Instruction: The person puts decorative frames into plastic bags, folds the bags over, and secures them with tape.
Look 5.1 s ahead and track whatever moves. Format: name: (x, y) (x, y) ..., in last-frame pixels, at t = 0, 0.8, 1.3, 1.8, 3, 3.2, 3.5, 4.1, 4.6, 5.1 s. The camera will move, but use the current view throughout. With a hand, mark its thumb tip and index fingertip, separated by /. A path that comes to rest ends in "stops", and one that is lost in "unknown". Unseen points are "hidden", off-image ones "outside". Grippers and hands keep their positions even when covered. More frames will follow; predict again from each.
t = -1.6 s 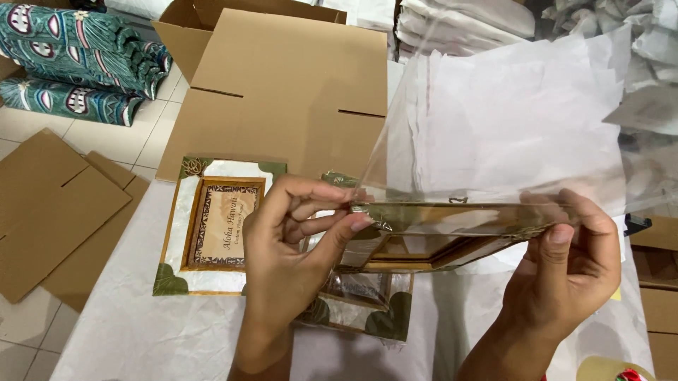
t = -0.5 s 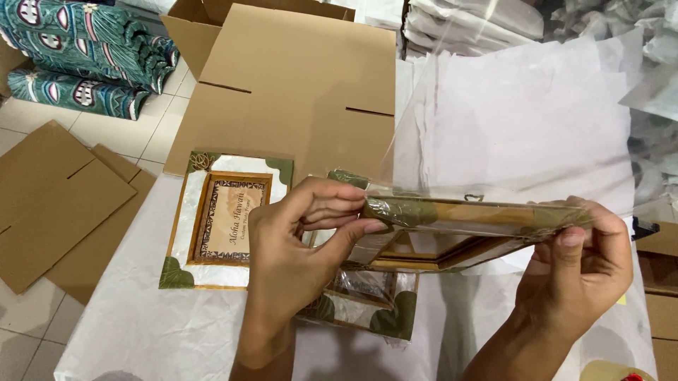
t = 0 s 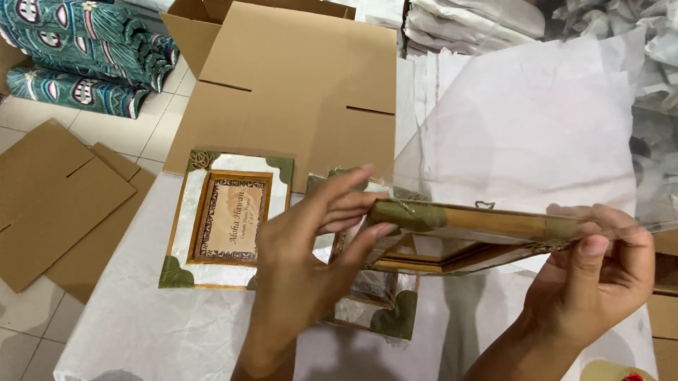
left hand: (390, 230)/(368, 170) (440, 223)/(383, 172) (397, 220)/(391, 178) (384, 214)/(378, 190) (383, 212)/(366, 202) (381, 209)/(365, 199) (364, 201)/(357, 184) (376, 198)/(378, 180) (382, 215)/(367, 193) (361, 193)/(392, 191)
right hand: (595, 244)/(606, 232) (591, 242)/(594, 233) (592, 240)/(602, 226) (586, 242)/(603, 223) (579, 253)/(601, 228) (577, 254)/(599, 230) (580, 256)/(598, 243) (575, 254)/(595, 239) (583, 253)/(600, 232) (590, 254)/(613, 233)

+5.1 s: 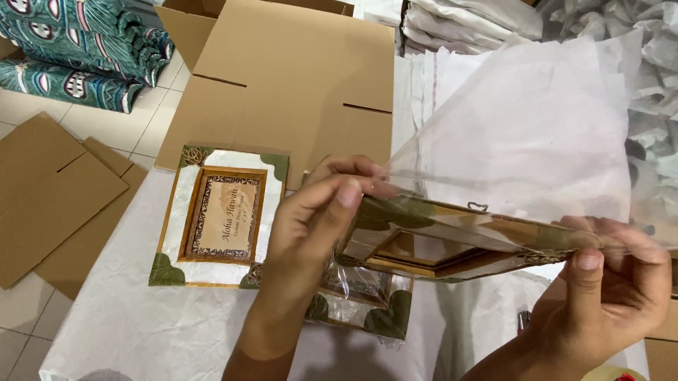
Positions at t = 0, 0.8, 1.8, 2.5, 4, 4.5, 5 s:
green-cornered decorative photo frame: (458, 239) (450, 238) (452, 237) (447, 241) (448, 251) stops
clear plastic bag with barcode label: (530, 138) (516, 129) (520, 131) (516, 129) (527, 128) stops
left hand: (357, 188)/(389, 187) (357, 189)/(354, 187) (356, 203)/(351, 195) (348, 193)/(347, 193) (344, 201)/(343, 207) (346, 210)/(344, 216) (376, 220)/(390, 198)
right hand: (588, 253)/(610, 232) (578, 255)/(610, 239) (576, 247)/(602, 224) (570, 258)/(601, 236) (563, 257)/(589, 233) (562, 257)/(601, 241) (564, 261)/(610, 244)

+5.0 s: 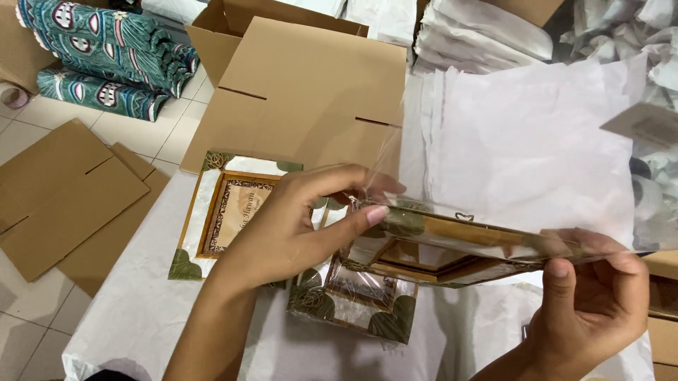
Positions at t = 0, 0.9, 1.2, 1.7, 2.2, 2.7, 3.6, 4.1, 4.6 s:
green-cornered decorative photo frame: (449, 248) (447, 249) (452, 251) (454, 257) (457, 260) (450, 267) (431, 263) (427, 272) (425, 276)
clear plastic bag with barcode label: (521, 138) (516, 138) (508, 136) (515, 155) (523, 155) (522, 167) (492, 152) (508, 161) (480, 174)
left hand: (383, 215)/(396, 198) (370, 219)/(379, 194) (366, 233)/(367, 204) (371, 246)/(368, 220) (383, 250)/(380, 225) (402, 249)/(404, 222) (366, 229)/(364, 223) (377, 252)/(378, 229) (368, 264)/(374, 251)
right hand: (559, 265)/(603, 251) (557, 264)/(588, 247) (558, 272)/(591, 260) (541, 286)/(564, 274) (592, 295)/(603, 251) (552, 287)/(569, 259) (506, 286)/(527, 253) (491, 297)/(507, 266) (489, 315)/(513, 280)

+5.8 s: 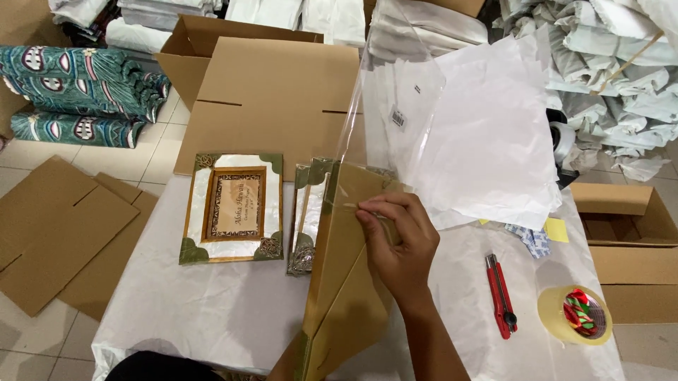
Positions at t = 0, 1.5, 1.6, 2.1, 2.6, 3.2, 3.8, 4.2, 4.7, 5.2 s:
green-cornered decorative photo frame: (347, 277) (366, 202) (367, 203) (369, 205) (374, 208) (367, 207) (365, 209) stops
clear plastic bag with barcode label: (387, 122) (396, 106) (399, 107) (398, 118) (407, 124) (392, 123) (386, 125) (384, 125) stops
left hand: (366, 189)/(391, 184) (343, 187)/(317, 168) (345, 187)/(318, 169) (342, 194)/(315, 176) (344, 197)/(321, 180) (336, 199)/(309, 181) stops
right hand: (362, 209)/(365, 205) (425, 202)/(436, 182) (426, 212)/(450, 194) (403, 220)/(394, 204) (425, 226)/(420, 214) (417, 210)/(416, 209) (421, 209)/(420, 213) (416, 213)/(416, 215) (416, 216)/(414, 210) (429, 221)/(441, 220)

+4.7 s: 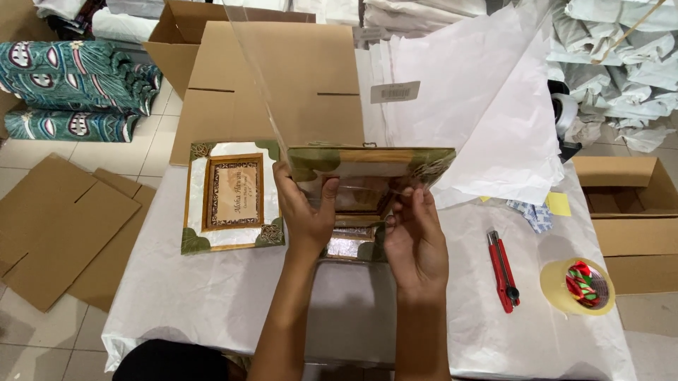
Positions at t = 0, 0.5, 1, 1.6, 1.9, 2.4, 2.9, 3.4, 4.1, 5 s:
green-cornered decorative photo frame: (366, 188) (363, 188) (369, 189) (368, 194) (372, 192) (374, 192) (373, 189) (369, 191) (357, 235) (357, 222)
clear plastic bag with barcode label: (381, 102) (380, 99) (399, 105) (397, 127) (391, 141) (391, 158) (384, 168) (371, 172) (357, 225) (356, 219)
left hand: (339, 178)/(310, 164) (338, 177)/(305, 161) (306, 173)/(312, 157) (305, 191)/(313, 180) (305, 197)/(313, 190) (304, 207)/(311, 190) (310, 196)/(318, 192) (310, 203)/(321, 203) (355, 318)/(311, 240) (346, 292)/(319, 259)
right hand: (420, 194)/(417, 189) (432, 199)/(444, 198) (448, 176)/(456, 158) (431, 196)/(436, 183) (422, 203)/(428, 193) (437, 203)/(443, 179) (425, 196)/(421, 187) (411, 216)/(417, 198) (390, 306)/(411, 251) (388, 285)/(406, 271)

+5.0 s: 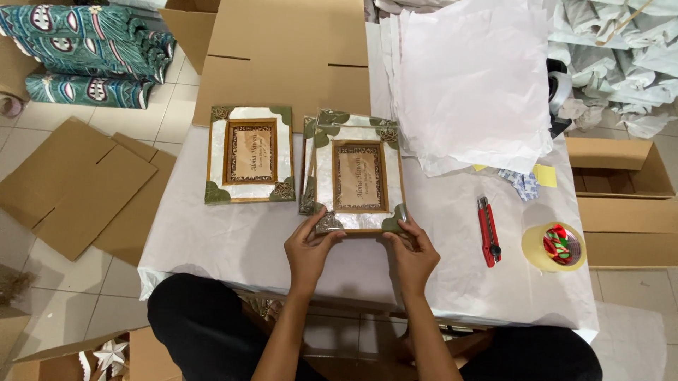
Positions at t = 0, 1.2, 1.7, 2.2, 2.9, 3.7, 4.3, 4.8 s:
left hand: (346, 236)/(324, 208) (339, 233)/(338, 228) (329, 218)/(329, 223) (327, 219)/(331, 220) (343, 211)/(350, 210) (349, 222)/(352, 217) (327, 217)/(333, 212) (330, 223)/(335, 219)
right hand: (383, 233)/(399, 222) (377, 235)/(380, 231) unknown

